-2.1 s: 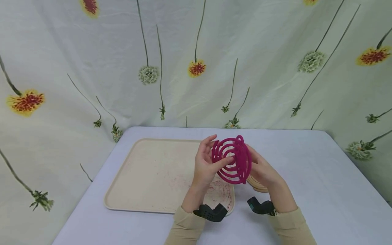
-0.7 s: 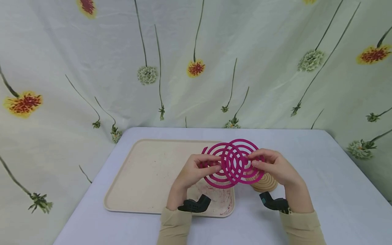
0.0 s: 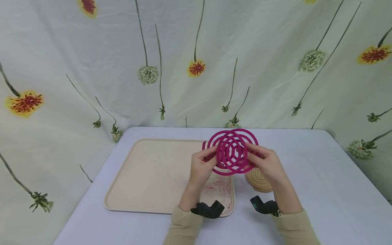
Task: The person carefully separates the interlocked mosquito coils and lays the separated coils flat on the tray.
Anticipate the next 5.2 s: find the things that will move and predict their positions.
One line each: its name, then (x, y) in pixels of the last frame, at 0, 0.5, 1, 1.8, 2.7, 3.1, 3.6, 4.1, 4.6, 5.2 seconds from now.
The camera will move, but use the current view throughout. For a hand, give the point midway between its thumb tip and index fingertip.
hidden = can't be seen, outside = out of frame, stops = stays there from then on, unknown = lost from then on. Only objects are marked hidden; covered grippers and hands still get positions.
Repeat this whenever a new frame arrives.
pink mosquito coil: (225, 153) (224, 149) (222, 152) (228, 154) (229, 149) (226, 169) (221, 144) (220, 142) (221, 162) (219, 147)
pink mosquito coil: (239, 150) (237, 145) (243, 154) (245, 157) (251, 147) (247, 167) (248, 145) (252, 140) (251, 159) (248, 148)
left hand: (213, 150) (210, 144) (212, 151) (218, 150) (215, 151) (218, 163) (212, 144) (211, 148) (210, 157) (207, 144)
right hand: (236, 148) (236, 142) (237, 153) (240, 150) (245, 143) (240, 167) (240, 144) (244, 141) (243, 160) (242, 142)

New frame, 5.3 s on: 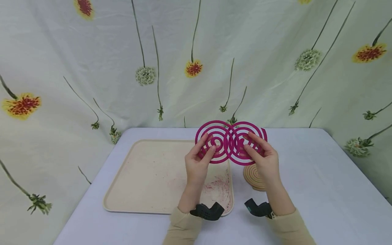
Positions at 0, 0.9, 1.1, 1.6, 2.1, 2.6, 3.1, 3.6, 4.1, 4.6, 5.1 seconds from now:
pink mosquito coil: (215, 142) (215, 157) (215, 165) (213, 147) (219, 146) (216, 153) (210, 134) (216, 146) (214, 141) (215, 144) (206, 140)
pink mosquito coil: (246, 143) (247, 169) (248, 171) (242, 155) (242, 159) (241, 161) (239, 138) (235, 165) (236, 139) (237, 150) (236, 137)
left hand: (204, 141) (203, 154) (204, 161) (201, 145) (204, 142) (204, 155) (199, 141) (203, 149) (203, 146) (201, 143) (191, 141)
right hand: (240, 139) (242, 156) (241, 158) (241, 147) (244, 155) (243, 158) (240, 142) (240, 158) (241, 143) (238, 153) (237, 143)

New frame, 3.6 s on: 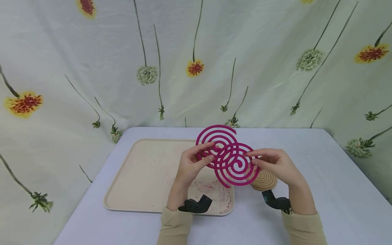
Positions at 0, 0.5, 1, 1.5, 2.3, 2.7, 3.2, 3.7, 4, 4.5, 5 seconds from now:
pink mosquito coil: (217, 146) (216, 141) (216, 144) (207, 140) (194, 140) (186, 146) (186, 150) (188, 151) (186, 150) (185, 150) (184, 153)
pink mosquito coil: (236, 165) (237, 139) (238, 150) (238, 137) (240, 134) (222, 145) (219, 166) (222, 161) (219, 157) (215, 164) (221, 152)
left hand: (205, 149) (205, 145) (202, 143) (193, 141) (177, 139) (171, 142) (171, 147) (174, 148) (170, 149) (167, 151) (168, 158)
right hand: (242, 157) (242, 143) (239, 153) (238, 142) (242, 140) (226, 149) (218, 155) (222, 155) (223, 152) (218, 156) (222, 155)

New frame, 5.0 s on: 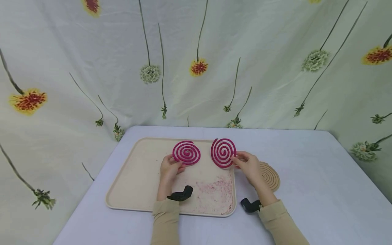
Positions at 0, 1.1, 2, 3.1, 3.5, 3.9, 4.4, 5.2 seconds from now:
pink mosquito coil: (224, 152) (216, 154) stops
tan mosquito coil: (267, 176) (267, 176) (267, 176) (267, 176) (265, 177) (266, 178) (266, 178) (258, 162)
tan mosquito coil: (267, 176) (267, 176) (267, 176) (267, 176) (265, 177) (266, 178) (266, 178) (258, 162)
left hand: (170, 157) (167, 154) (196, 145) (241, 168) (241, 169) (243, 170) (244, 170) (232, 161)
right hand: (224, 155) (220, 159) (258, 147) (270, 163) (270, 165) (268, 168) (268, 167) (261, 153)

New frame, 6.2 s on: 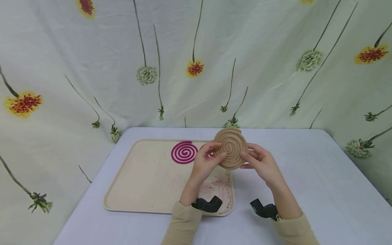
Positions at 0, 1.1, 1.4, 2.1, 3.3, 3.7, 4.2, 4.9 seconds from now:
right hand: (232, 149) (227, 149) (225, 150) (224, 150) (225, 149) (226, 149) (225, 150) (225, 153)

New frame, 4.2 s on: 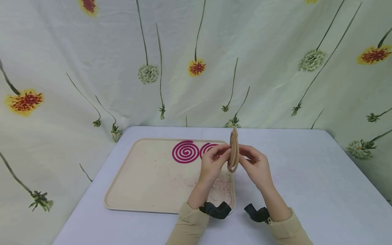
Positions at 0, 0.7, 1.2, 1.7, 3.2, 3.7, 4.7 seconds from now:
tan mosquito coil: (233, 150) (231, 155) (230, 155) (231, 156) (231, 157) (229, 157) (223, 151)
tan mosquito coil: (235, 150) (232, 155) (232, 155) (234, 157) (238, 158) (236, 160) (242, 152)
left hand: (223, 148) (222, 150) (221, 148) (222, 149) (221, 148) (220, 147) (207, 143)
right hand: (227, 150) (227, 153) (227, 151) (227, 151) (231, 151) (229, 152) (238, 147)

